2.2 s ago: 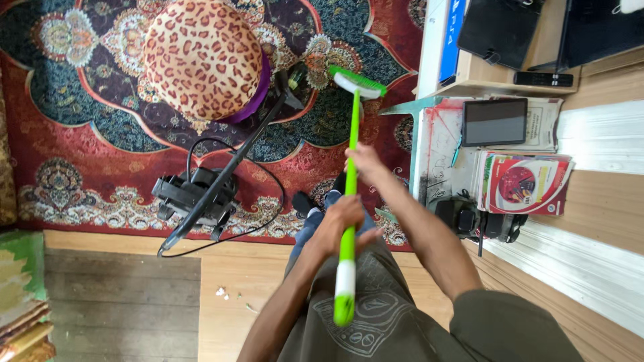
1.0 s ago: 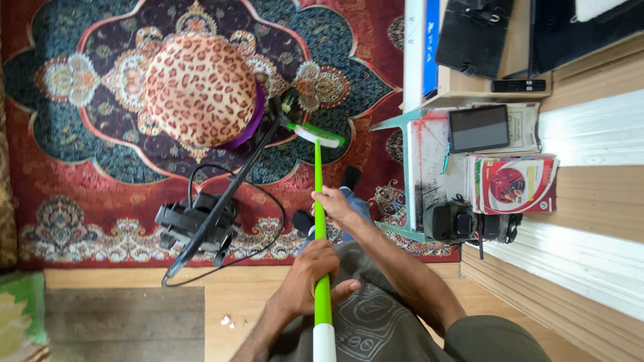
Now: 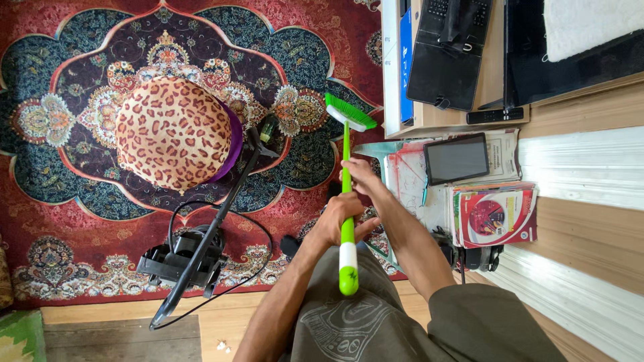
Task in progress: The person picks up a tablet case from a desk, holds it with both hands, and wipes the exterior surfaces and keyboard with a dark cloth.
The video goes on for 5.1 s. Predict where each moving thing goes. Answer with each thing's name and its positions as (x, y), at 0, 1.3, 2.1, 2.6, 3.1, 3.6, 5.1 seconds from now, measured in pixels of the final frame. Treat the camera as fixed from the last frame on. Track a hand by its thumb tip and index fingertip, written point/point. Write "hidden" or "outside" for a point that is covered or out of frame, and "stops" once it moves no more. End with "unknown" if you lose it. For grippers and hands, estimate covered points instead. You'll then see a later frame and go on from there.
green broom: (346, 185) (331, 255) (318, 261) (335, 239) (363, 128) outside outside
left hand: (377, 225)/(351, 223) (364, 341)/(336, 332) (358, 329)/(331, 329) (374, 322)/(344, 319) (429, 170)/(396, 175) outside outside
right hand: (341, 162)/(341, 165) (326, 215)/(327, 214) (312, 230)/(313, 234) (327, 194)/(326, 194) (346, 108)/(345, 110) (334, 3)/(332, 9) outside

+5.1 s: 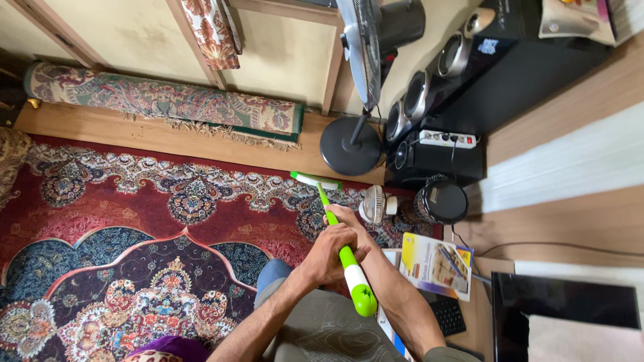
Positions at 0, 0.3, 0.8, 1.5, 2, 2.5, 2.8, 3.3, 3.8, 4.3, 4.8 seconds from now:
green broom: (332, 219) (320, 179) (296, 123) (316, 59) (329, 25) (338, 13) (339, 12) (342, 13) (340, 15) (338, 64) (338, 64)
left hand: (369, 252)/(345, 253) (350, 189)/(331, 189) (305, 86)/(293, 93) outside outside outside outside outside outside outside/(307, 0) (291, 52)/(294, 57)
right hand: (325, 206)/(327, 213) (321, 175)/(316, 162) (299, 110)/(291, 107) (312, 50)/(303, 56) outside/(324, 7) outside outside outside outside (321, 16)/(335, 25) (316, 71)/(328, 78)

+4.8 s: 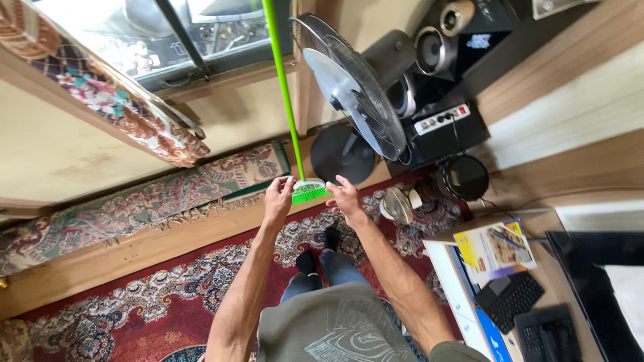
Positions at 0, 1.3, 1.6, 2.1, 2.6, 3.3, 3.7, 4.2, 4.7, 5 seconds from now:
yellow and white textbook: (494, 249) (494, 249) (494, 249) (494, 249) (494, 249) (497, 263) (497, 262) (525, 265) (549, 271) (550, 283)
left hand: (292, 179)/(293, 179) (422, 308)/(414, 305) (432, 326)/(425, 324) (447, 341)/(442, 343) (467, 317)/(464, 323) (471, 310)/(469, 316) (468, 307)/(467, 313) (479, 305)/(479, 310) (564, 303)/(553, 293) (629, 344)/(629, 328)
right hand: (328, 184)/(337, 177) (490, 306)/(483, 294) (517, 340)/(511, 331) outside (515, 315)/(523, 304) (491, 303)/(511, 271) (504, 293)/(506, 285) (604, 299)/(601, 291) outside outside

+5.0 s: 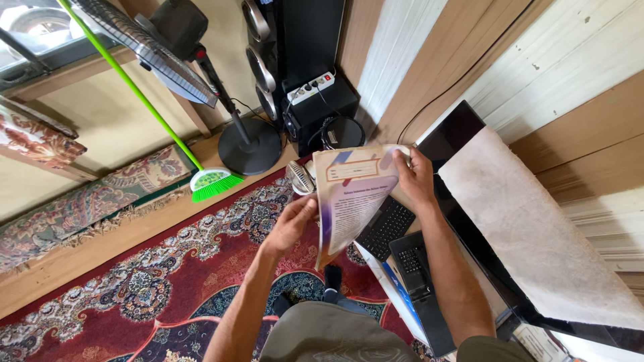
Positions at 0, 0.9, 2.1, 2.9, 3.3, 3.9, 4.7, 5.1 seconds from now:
yellow and white textbook: (354, 196) (309, 193) (327, 210) (310, 206) (311, 207) (315, 193) (320, 205) (309, 220)
left hand: (313, 204)/(329, 195) (270, 193)/(280, 186) (290, 206)/(294, 189) (290, 208)/(306, 197) (299, 205)/(305, 190) (224, 215)/(232, 208) (296, 215)/(299, 208) (291, 212)/(309, 216)
right hand: (396, 152)/(392, 152) (355, 207)/(346, 194) (345, 178)/(359, 152) (305, 231)/(316, 188) (311, 229)/(317, 189) (379, 185)/(369, 179) (345, 210)/(343, 210) (308, 233)/(308, 219)

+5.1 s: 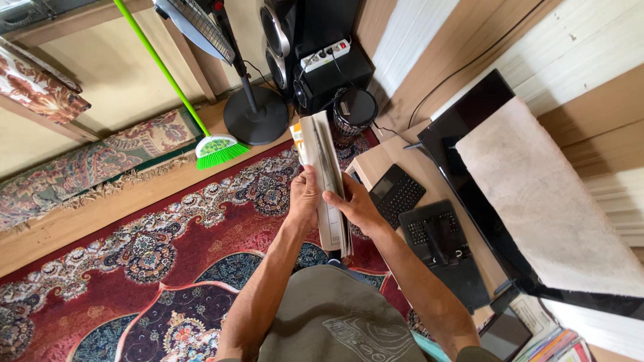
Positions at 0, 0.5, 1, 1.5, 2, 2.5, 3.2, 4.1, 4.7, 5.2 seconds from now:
yellow and white textbook: (323, 184) (324, 183) (321, 198) (349, 196) (430, 248) (449, 274) (424, 286) (406, 266) (409, 248) (437, 232)
dark cloth: (444, 237) (444, 237) (444, 237) (444, 237) (444, 237) (444, 237) (444, 237) (444, 243) (464, 210) (396, 262)
left hand: (308, 173)/(324, 179) (286, 176)/(294, 174) (294, 202)/(298, 206) (328, 206)/(353, 210) (367, 228)/(397, 220) (421, 274)/(420, 265) (403, 282)/(406, 272) (392, 262)/(388, 252) (393, 252)/(386, 243) (393, 249)/(417, 244)
right hand: (325, 193)/(324, 181) (362, 183)/(351, 186) (352, 204)/(342, 202) (352, 245)/(358, 208) (486, 271)/(470, 275) (505, 255)/(468, 250) (447, 262)/(446, 256) (458, 247)/(457, 246) (489, 222)/(477, 206) (427, 309)/(434, 283)

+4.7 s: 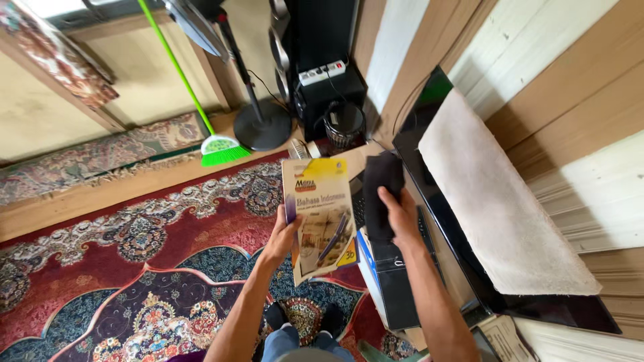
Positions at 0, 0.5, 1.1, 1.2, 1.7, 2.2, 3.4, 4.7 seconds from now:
yellow and white textbook: (320, 217) (330, 192) (338, 202) (336, 199) (345, 172) (350, 201) (356, 209) (351, 225)
dark cloth: (382, 195) (294, 216) (372, 125) (370, 126) (356, 201) (383, 226) (423, 201) (421, 211)
left hand: (301, 215)/(300, 209) (288, 201)/(310, 200) (303, 191)/(328, 189) (304, 189)/(331, 189) (333, 196)/(346, 167) (325, 200)/(327, 197) (321, 196)/(325, 182) (327, 210)/(333, 205)
right hand: (381, 192)/(381, 183) (292, 245)/(292, 213) (365, 146)/(381, 117) (361, 150)/(377, 120) (340, 203)/(351, 175) (374, 202)/(363, 186) (395, 203)/(395, 196) (393, 210)/(394, 202)

